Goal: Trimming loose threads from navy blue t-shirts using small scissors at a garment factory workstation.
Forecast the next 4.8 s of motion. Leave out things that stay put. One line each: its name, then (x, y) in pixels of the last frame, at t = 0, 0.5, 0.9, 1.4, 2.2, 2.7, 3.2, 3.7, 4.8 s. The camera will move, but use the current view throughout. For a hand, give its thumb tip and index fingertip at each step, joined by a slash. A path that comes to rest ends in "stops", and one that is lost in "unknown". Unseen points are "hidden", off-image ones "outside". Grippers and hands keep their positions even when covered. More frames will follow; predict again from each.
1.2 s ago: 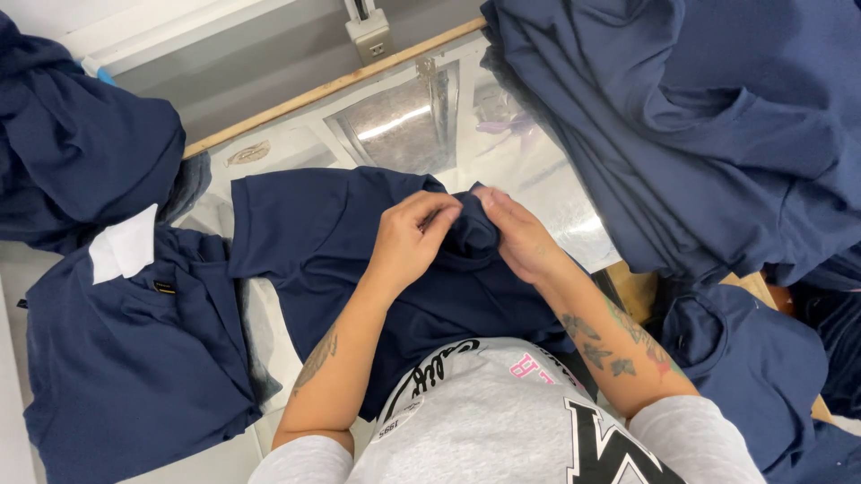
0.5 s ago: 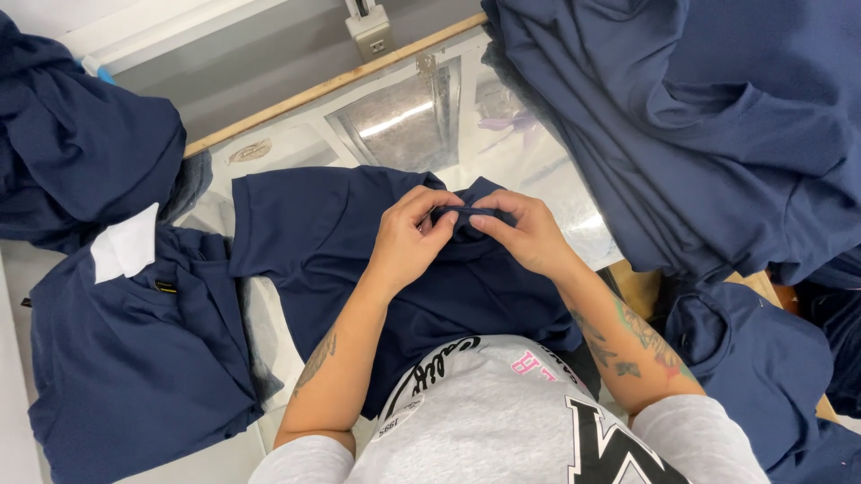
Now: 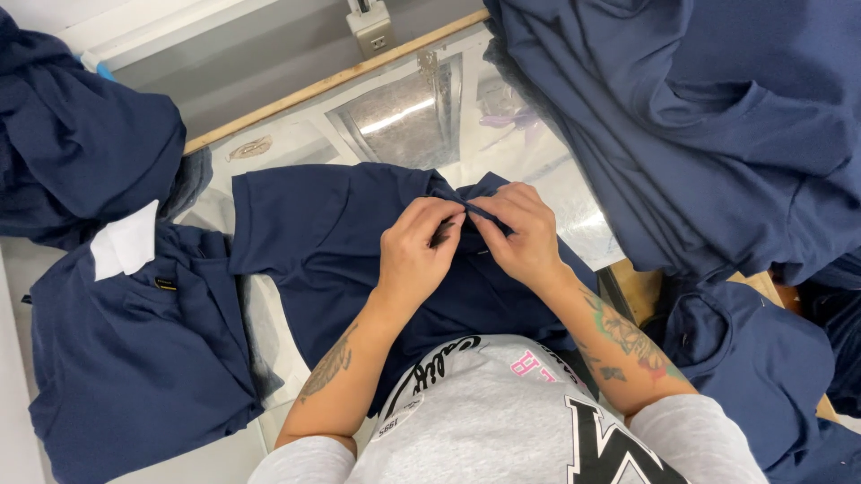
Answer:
small black thread snips: (441, 231) (453, 230) (443, 222) (436, 227) (456, 210) (459, 206) (455, 204) (460, 204) (447, 218)

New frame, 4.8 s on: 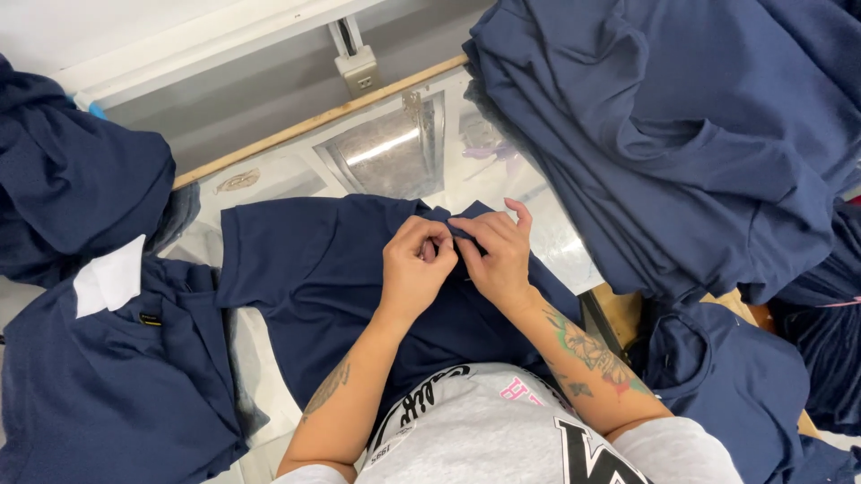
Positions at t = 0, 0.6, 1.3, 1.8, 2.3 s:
small black thread snips: (433, 247) (440, 254) (420, 255) (445, 237) (446, 236)
left hand: (447, 240)/(450, 239) (444, 237)/(447, 229) (440, 250)/(434, 234) (449, 247)/(441, 218) (443, 243)/(440, 224)

